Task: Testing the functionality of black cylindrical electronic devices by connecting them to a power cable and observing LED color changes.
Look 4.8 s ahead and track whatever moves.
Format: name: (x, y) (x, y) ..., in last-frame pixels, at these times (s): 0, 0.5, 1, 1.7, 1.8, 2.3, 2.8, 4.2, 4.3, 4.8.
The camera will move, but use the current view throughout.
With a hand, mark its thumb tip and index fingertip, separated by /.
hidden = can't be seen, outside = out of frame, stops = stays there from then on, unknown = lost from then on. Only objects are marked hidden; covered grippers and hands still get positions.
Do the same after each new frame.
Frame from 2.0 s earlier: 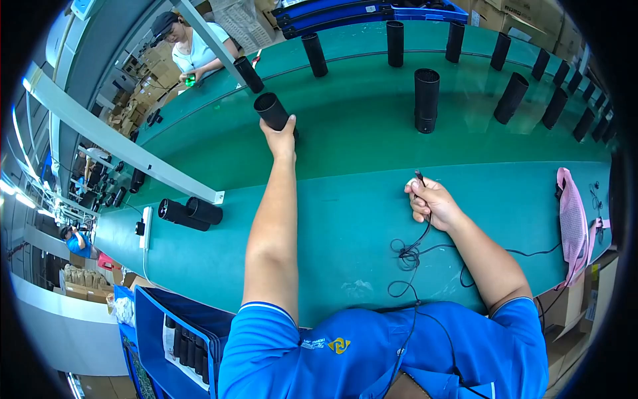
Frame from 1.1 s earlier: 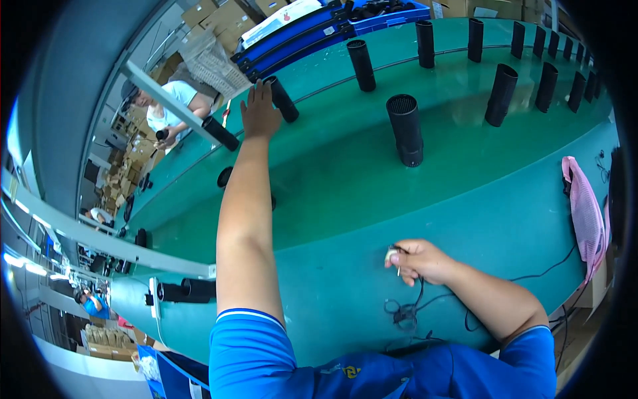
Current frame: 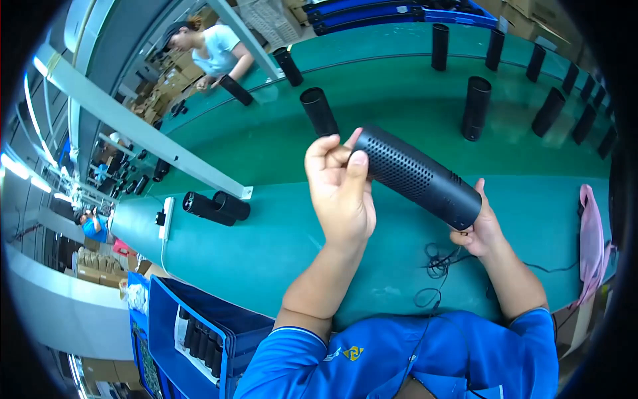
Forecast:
black perforated cylindrical device: (417, 178) (412, 201) (389, 180) (376, 254) (392, 274) (359, 199) (375, 200) (363, 204) (363, 203) (394, 201)
thin black power cable: (439, 263) (445, 276) (450, 266) (439, 267) (437, 267) (436, 269) (434, 271) (425, 274) (425, 273) (452, 278)
left hand: (364, 160)/(335, 133) (398, 199)/(412, 161) (388, 184)/(397, 169) (426, 257)/(381, 189) (427, 279)/(398, 218) (379, 225)/(376, 183) (381, 211)/(395, 194) (391, 232)/(379, 191) (391, 231)/(379, 190) (393, 220)/(415, 181)
right hand: (477, 181)/(455, 198) (461, 247)/(455, 213) (466, 230)/(459, 245) (447, 249)/(456, 260) (443, 253)/(457, 264) (442, 251)/(441, 248) (439, 258)/(432, 224) (424, 261)/(432, 256) (423, 260)/(432, 255) (453, 257)/(445, 254)

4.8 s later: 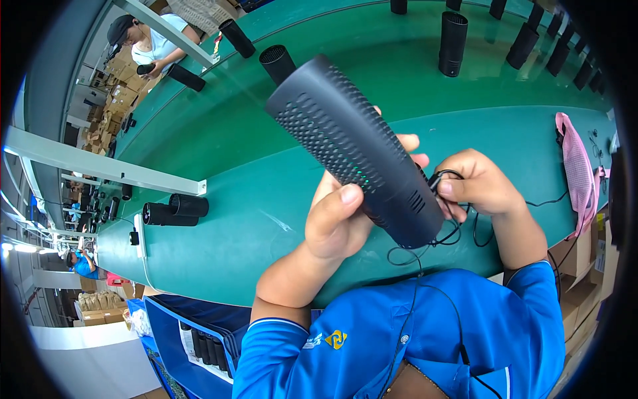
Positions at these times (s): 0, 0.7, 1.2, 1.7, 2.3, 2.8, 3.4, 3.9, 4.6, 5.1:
black perforated cylindrical device: (356, 152) (406, 221) (447, 256) (447, 256) (446, 256) (448, 255) (390, 275) (446, 279) (450, 266) (443, 270)
thin black power cable: (449, 231) (396, 147) (406, 140) (404, 140) (402, 141) (401, 143) (394, 136) (424, 158) (408, 155) (402, 157)
left hand: (358, 176)/(377, 122) (414, 222)/(401, 170) (429, 229)/(439, 191) (428, 232)/(438, 191) (428, 231)/(436, 190) (426, 232)/(435, 193) (413, 233)/(390, 202) (426, 246)/(431, 212) (427, 246)/(436, 207) (423, 244)/(429, 206)
right hand: (444, 206)/(434, 204) (414, 220)/(406, 159) (413, 203)/(420, 175) (411, 202)/(417, 176) (410, 204)/(411, 173) (410, 208)/(409, 167) (427, 185)/(417, 160) (414, 194)/(406, 199) (410, 200)/(393, 179) (402, 202)/(384, 183)

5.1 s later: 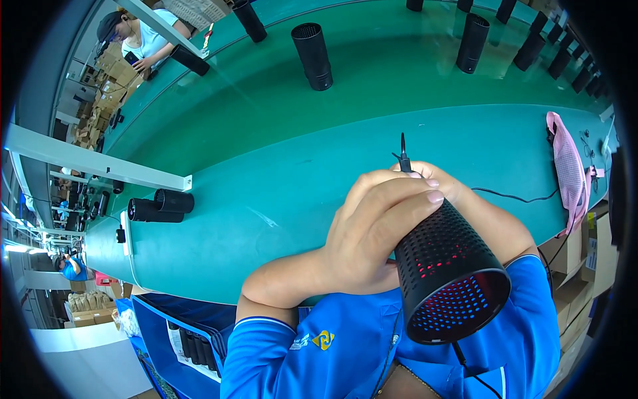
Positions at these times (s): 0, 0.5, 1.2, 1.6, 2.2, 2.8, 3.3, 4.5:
black perforated cylindrical device: (448, 265) (446, 265) (304, 157) (329, 174) (298, 181) (324, 101) (406, 34) (419, 36)
thin black power cable: (403, 149) (405, 151) (403, 206) (411, 237) (411, 227) (427, 202) (390, 176) (386, 172)
left hand: (430, 239)/(440, 197) (426, 240)/(435, 197) (302, 164)/(330, 120) (340, 216)/(365, 147) (300, 223)/(320, 141) (317, 118)/(306, 85) (406, 39)/(388, 27) (349, 127)/(341, 143)
right hand: (401, 196)/(383, 177) (398, 190)/(387, 191) (416, 248)/(404, 239) (409, 222)/(401, 209) (411, 207)/(397, 193) (455, 99)/(449, 108) (439, 108)/(428, 107) (419, 101)/(410, 100)

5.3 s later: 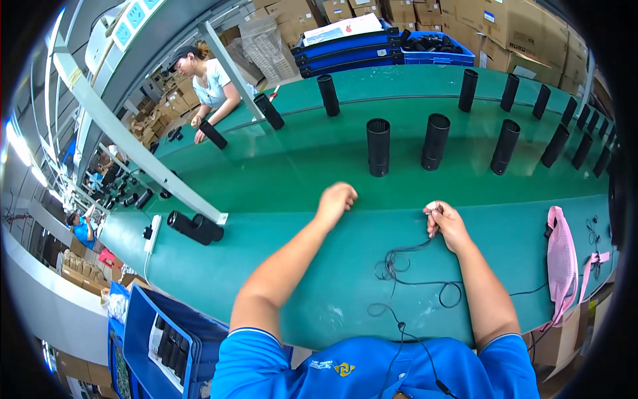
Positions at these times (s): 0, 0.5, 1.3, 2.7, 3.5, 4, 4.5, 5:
black perforated cylindrical device: (328, 95) (328, 95) (304, 159) (348, 231) (358, 241) (356, 252) (352, 295) (355, 247)
thin black power cable: (391, 265) (390, 268) (394, 262) (380, 292) (376, 298) (379, 304) (387, 313) (381, 298)
left hand: (347, 189)/(353, 196) (321, 97)/(317, 74) (304, 151)/(298, 144) (351, 247)/(361, 227) (358, 263)/(375, 244) (368, 292)/(374, 251) (374, 305)/(371, 262) (359, 271)/(368, 246)
right hand: (432, 210)/(426, 210) (432, 219)/(426, 219) (432, 208)/(427, 207) (397, 240)/(392, 257) (402, 262)/(398, 274) (398, 283)/(403, 293) (392, 293)/(396, 295) (399, 279)/(398, 252)

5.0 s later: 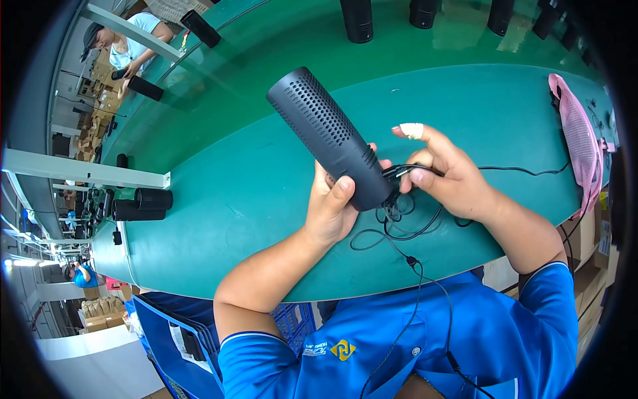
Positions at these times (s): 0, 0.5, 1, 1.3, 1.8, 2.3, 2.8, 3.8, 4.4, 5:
black perforated cylindrical device: (330, 139) (329, 142) (329, 143) (330, 144) (326, 146) (325, 156) (331, 148) (357, 132) (425, 241) (419, 235)
thin black power cable: (396, 209) (390, 219) (393, 223) (392, 223) (391, 224) (410, 237) (401, 232) (388, 213) (382, 145) (379, 142)
left hand: (350, 177)/(350, 137) (358, 195)/(350, 142) unknown
right hand: (413, 174)/(399, 134) (406, 195)/(387, 148) (410, 187)/(416, 173) (409, 193)/(415, 178) (405, 197)/(408, 180) (405, 222)/(416, 215) (401, 214)/(414, 209) (399, 205)/(394, 145) (390, 203)/(388, 161) (392, 200)/(391, 161)

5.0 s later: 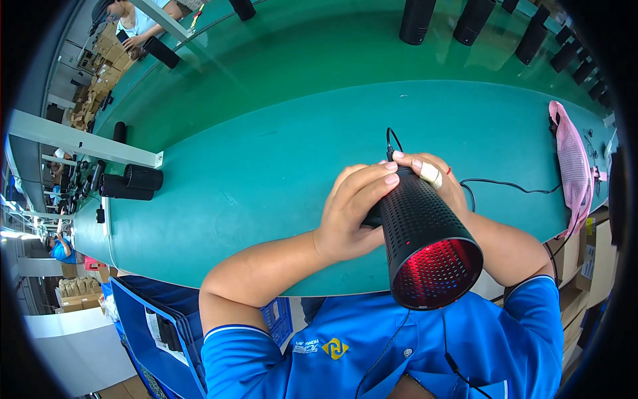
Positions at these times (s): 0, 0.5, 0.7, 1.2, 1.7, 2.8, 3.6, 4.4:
black perforated cylindrical device: (424, 235) (425, 232) (425, 232) (422, 239) (406, 233) (440, 272) (449, 266) (448, 270)
thin black power cable: (393, 141) (392, 141) (393, 141) (392, 142) (384, 140) (411, 162) stops
right hand: (397, 200)/(404, 160) (396, 204)/(405, 162) (395, 204)/(403, 161) (397, 202)/(401, 162) (403, 193)/(407, 154) (410, 208)/(398, 204) (419, 217)/(395, 192) (415, 219)/(396, 197)

